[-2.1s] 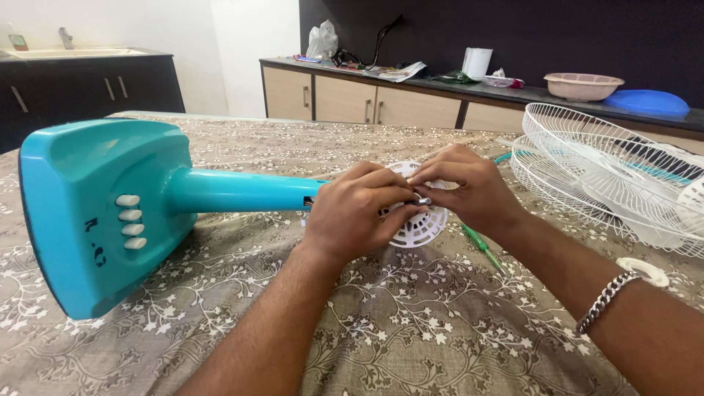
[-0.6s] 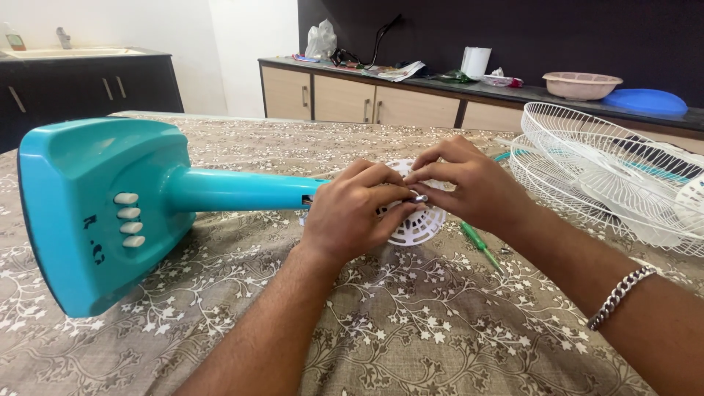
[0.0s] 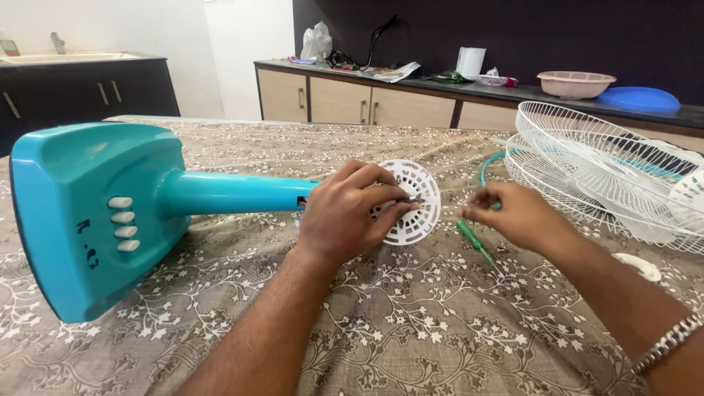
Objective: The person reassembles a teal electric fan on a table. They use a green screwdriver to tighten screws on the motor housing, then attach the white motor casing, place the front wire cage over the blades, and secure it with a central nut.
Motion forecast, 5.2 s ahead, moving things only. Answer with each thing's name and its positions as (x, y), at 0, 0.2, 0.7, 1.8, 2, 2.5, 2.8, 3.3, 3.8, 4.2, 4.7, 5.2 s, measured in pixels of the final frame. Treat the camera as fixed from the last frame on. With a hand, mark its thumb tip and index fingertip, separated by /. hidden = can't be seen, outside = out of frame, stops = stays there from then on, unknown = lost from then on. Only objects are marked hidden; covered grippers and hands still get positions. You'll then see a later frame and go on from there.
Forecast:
green screwdriver: (475, 242) (475, 241) (473, 144) (441, 168) (435, 167) (420, 164) (419, 163) (417, 166) (409, 168) (406, 171) (416, 173) (411, 174)
right hand: (460, 211)/(472, 209) (464, 245)/(471, 229) (473, 147)/(476, 142) (442, 170)/(450, 159) (433, 176)/(446, 145) (428, 169)/(428, 134) (433, 168)/(427, 143) (430, 169)/(425, 135) (418, 169)/(409, 137) (407, 175)/(400, 145) (409, 181)/(410, 146) (428, 176)/(421, 143)

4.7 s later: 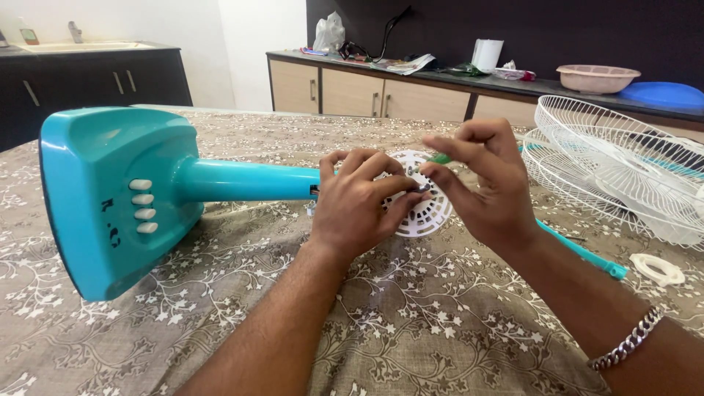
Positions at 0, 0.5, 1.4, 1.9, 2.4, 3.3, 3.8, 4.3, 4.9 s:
green screwdriver: (436, 161) (432, 160) (438, 157) (430, 156) (436, 156) (431, 159) (511, 121) (463, 188) (456, 194)
left hand: (422, 199)/(410, 188) (423, 199)/(411, 190) (421, 200)/(412, 186) (424, 199)/(416, 188) (426, 201)/(414, 191) (422, 193)/(413, 182) (418, 191)/(410, 183) (416, 176)/(411, 172) (421, 176)/(410, 172)
right hand: (423, 172)/(425, 136) (443, 167)/(437, 132) (428, 170)/(429, 132) (440, 162)/(432, 130) (440, 159)/(438, 128) (428, 166)/(426, 144) (501, 120)/(490, 113) (409, 227)/(448, 162) (404, 230)/(445, 159)

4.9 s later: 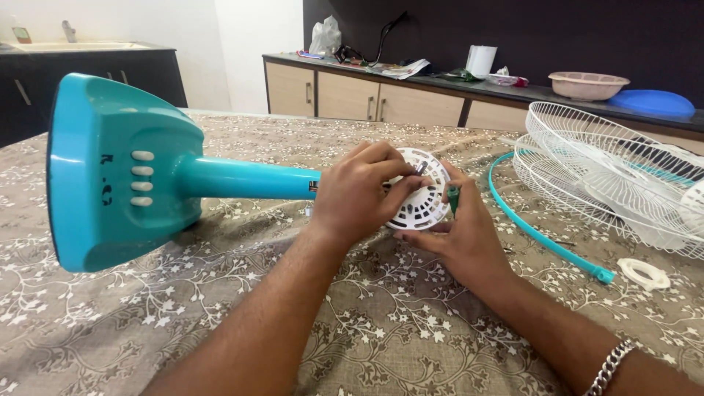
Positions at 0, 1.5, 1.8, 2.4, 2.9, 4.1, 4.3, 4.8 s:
teal electric fan body: (197, 177) (191, 177) (191, 180) (191, 182) (187, 178) (194, 165) (191, 157) (195, 170)
green screwdriver: (453, 198) (524, 246) stops
left hand: (418, 180)/(407, 176) (422, 186)/(407, 178) (425, 194)/(409, 184) (423, 193)/(409, 184) (418, 178)/(405, 166) (416, 169)/(404, 161) (414, 169)/(404, 161) (414, 175)/(402, 165)
right hand: (400, 233)/(442, 163) (505, 255)/(509, 251) (505, 249)/(513, 256) (496, 247)/(505, 251) (489, 240)/(489, 242) (471, 230)/(470, 233) (466, 237)/(463, 236) (461, 185)/(452, 186)

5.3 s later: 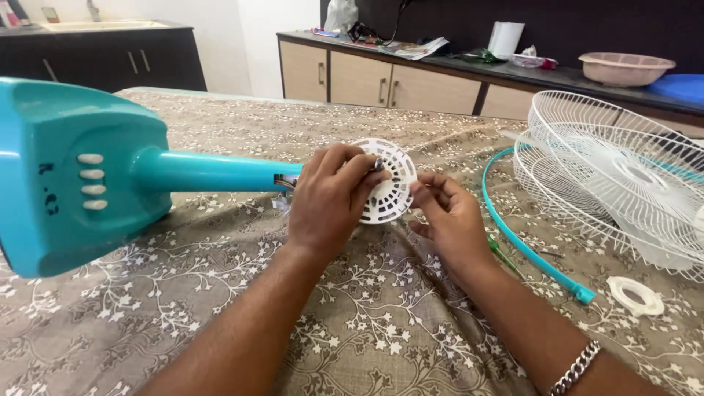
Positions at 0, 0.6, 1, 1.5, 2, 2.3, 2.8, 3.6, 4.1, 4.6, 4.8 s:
teal electric fan body: (156, 171) (144, 175) (143, 178) stops
right hand: (417, 184)/(415, 184) (407, 193)/(411, 187) (406, 192)/(410, 185) (423, 191)/(416, 183) (440, 181)/(437, 170) (427, 179)/(427, 167) (402, 194)/(410, 183) (394, 195)/(401, 185) stops

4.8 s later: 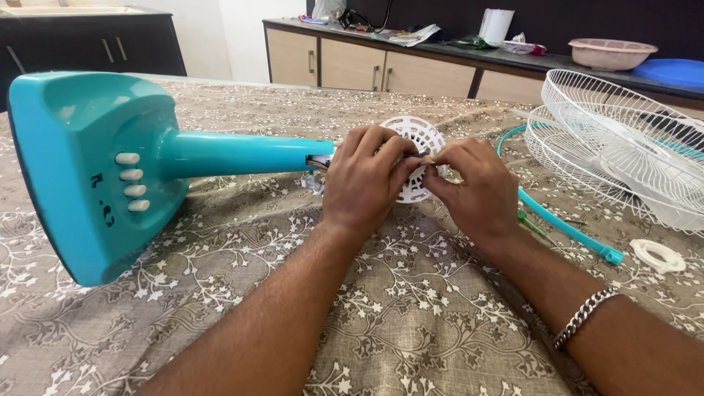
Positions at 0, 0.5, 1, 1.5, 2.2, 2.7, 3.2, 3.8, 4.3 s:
green screwdriver: (526, 221) (526, 221) (526, 221) (505, 206) (486, 139) (476, 139) (461, 140) (457, 143) (455, 140)
right hand: (428, 171)/(437, 163) (425, 172)/(437, 165) (489, 159)/(504, 156) (500, 216)/(502, 204) (477, 147)/(492, 131) (460, 152)/(485, 132) (448, 153)/(451, 114) (462, 149)/(465, 116) (455, 150)/(458, 119)

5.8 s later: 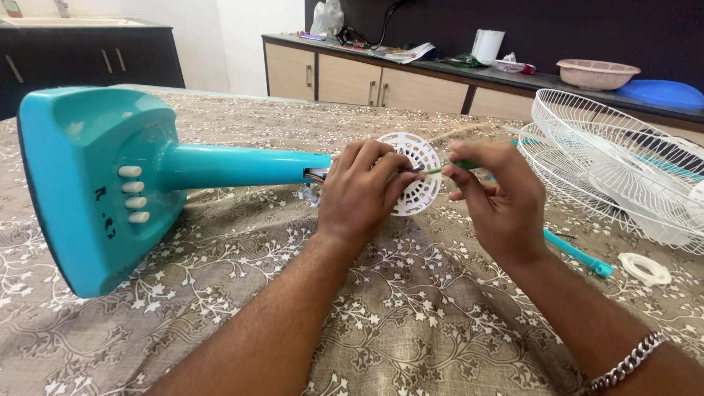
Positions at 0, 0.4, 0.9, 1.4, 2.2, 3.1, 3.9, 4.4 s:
green screwdriver: (455, 166) (450, 166) (449, 164) (449, 162) (449, 162) (462, 150) (499, 229) (499, 229)
left hand: (419, 177)/(403, 168) (418, 179)/(403, 167) (417, 177)/(404, 165) (418, 176)/(404, 163) (414, 175)/(403, 164) (417, 175)/(402, 164) (419, 178)/(402, 166) (416, 162)/(398, 152)
right hand: (452, 174)/(452, 147) (446, 175)/(447, 138) (449, 167)/(446, 138) (449, 169)/(448, 135) (446, 172)/(451, 126) (453, 144)/(470, 127) (494, 223)/(504, 220) (500, 246)/(507, 247)

